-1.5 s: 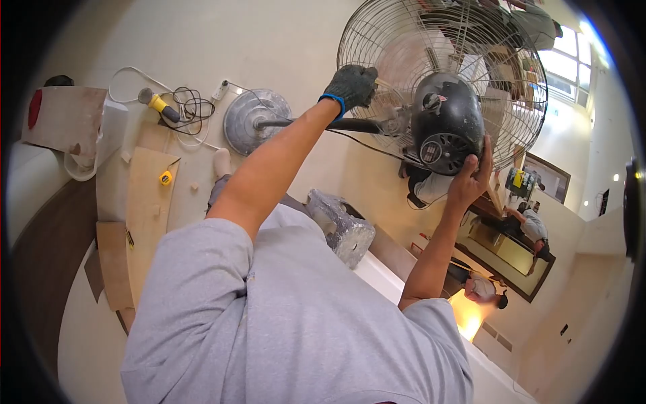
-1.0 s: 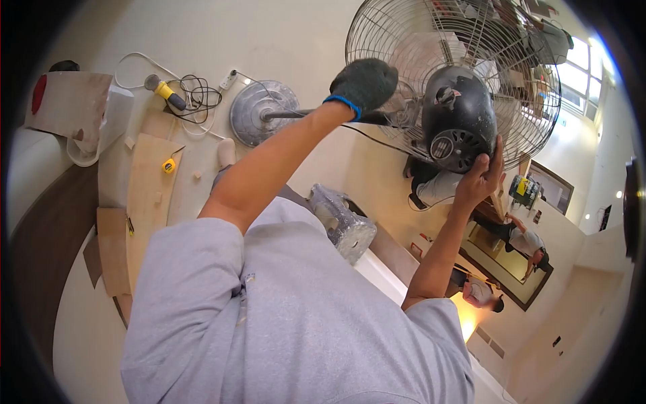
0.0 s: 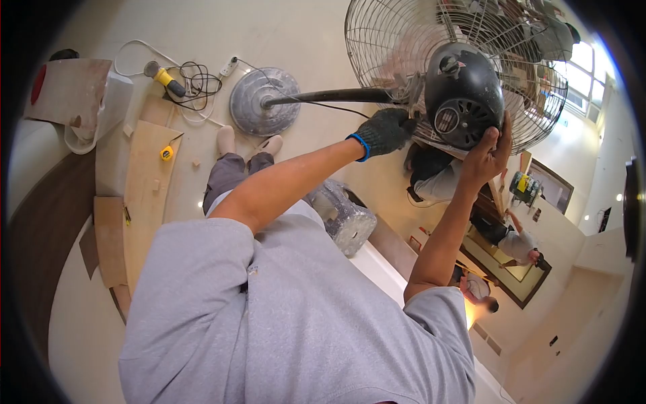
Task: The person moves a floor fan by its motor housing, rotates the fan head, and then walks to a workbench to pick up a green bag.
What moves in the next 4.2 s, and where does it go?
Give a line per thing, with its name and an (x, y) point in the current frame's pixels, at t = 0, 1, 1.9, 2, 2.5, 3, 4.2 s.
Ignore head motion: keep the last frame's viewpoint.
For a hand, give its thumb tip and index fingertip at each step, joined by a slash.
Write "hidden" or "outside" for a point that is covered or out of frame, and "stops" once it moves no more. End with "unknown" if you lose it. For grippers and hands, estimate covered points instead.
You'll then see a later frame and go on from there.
left hand: (416, 124)/(408, 130) (416, 121)/(386, 99) (409, 116)/(383, 88) (410, 115)/(382, 83) (407, 116)/(384, 87) (404, 118)/(393, 96) (420, 112)/(417, 114)

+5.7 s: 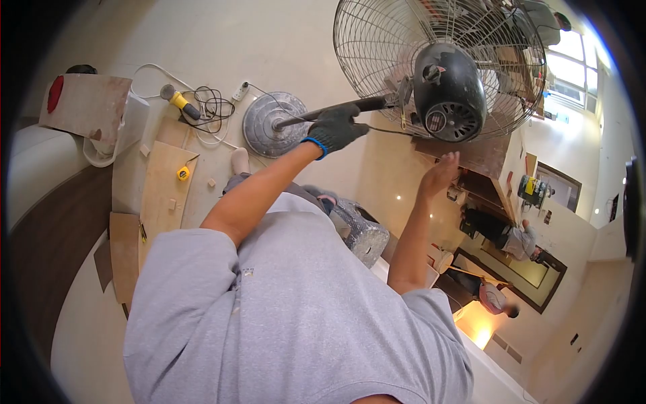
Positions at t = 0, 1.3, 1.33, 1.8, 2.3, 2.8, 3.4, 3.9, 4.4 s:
left hand: (366, 129)/(353, 113) (295, 138)/(287, 136) (292, 139)/(285, 137) (239, 146)/(231, 141) (242, 155)/(240, 160) (270, 169)/(266, 169) (370, 199)/(359, 194) (447, 205)/(447, 200) (445, 169)/(438, 165)
right hand: (449, 157)/(456, 152) (342, 197)/(344, 199) (342, 195)/(344, 198) (335, 203)/(335, 204) (338, 205)/(339, 204) (358, 219)/(357, 218) (383, 241)/(378, 238) (454, 218)/(448, 209) (447, 194)/(441, 191)

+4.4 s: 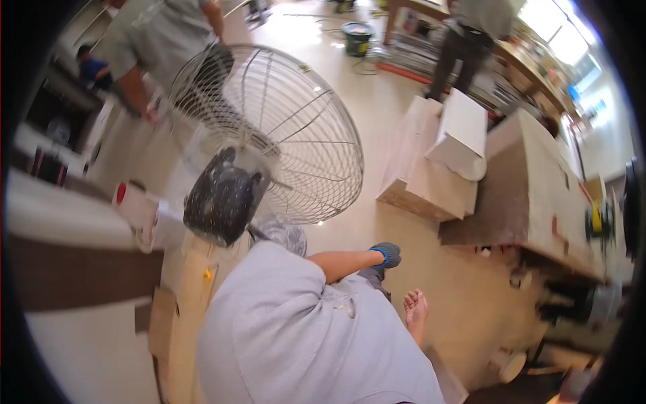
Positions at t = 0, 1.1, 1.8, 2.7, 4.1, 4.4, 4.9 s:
left hand: (397, 258)/(392, 256) (366, 265)/(363, 272) (398, 190)/(390, 194) (320, 127)/(316, 133) (290, 60)/(286, 62) (294, 30)/(293, 33) (284, 44)/(283, 49)
right hand: (422, 292)/(417, 289) (456, 224)/(454, 224) (463, 252)/(462, 254) (427, 168)/(427, 175) (367, 38)/(368, 40) (370, 42)/(369, 44) (361, 25)/(359, 26)

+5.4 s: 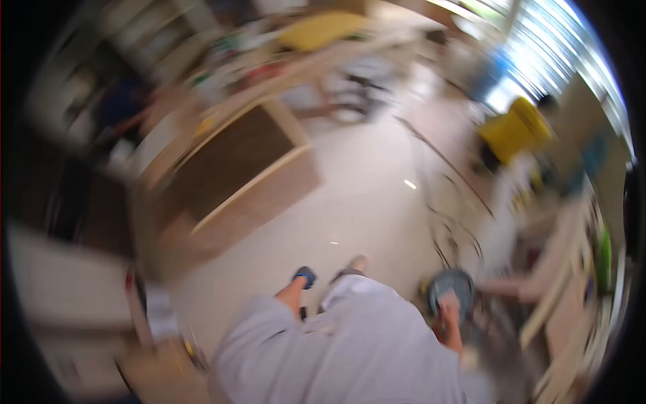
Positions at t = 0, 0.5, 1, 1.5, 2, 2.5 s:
left hand: (314, 281)/(314, 283) (394, 192)/(391, 195) (494, 181)/(491, 184) (576, 210)/(575, 210) (600, 229)/(600, 228) (606, 228)/(610, 221)
right hand: (440, 304)/(440, 306) (440, 310)/(438, 311) (528, 255)/(525, 255) (558, 248)/(555, 247) (575, 255)/(572, 255) (604, 245)/(606, 244)

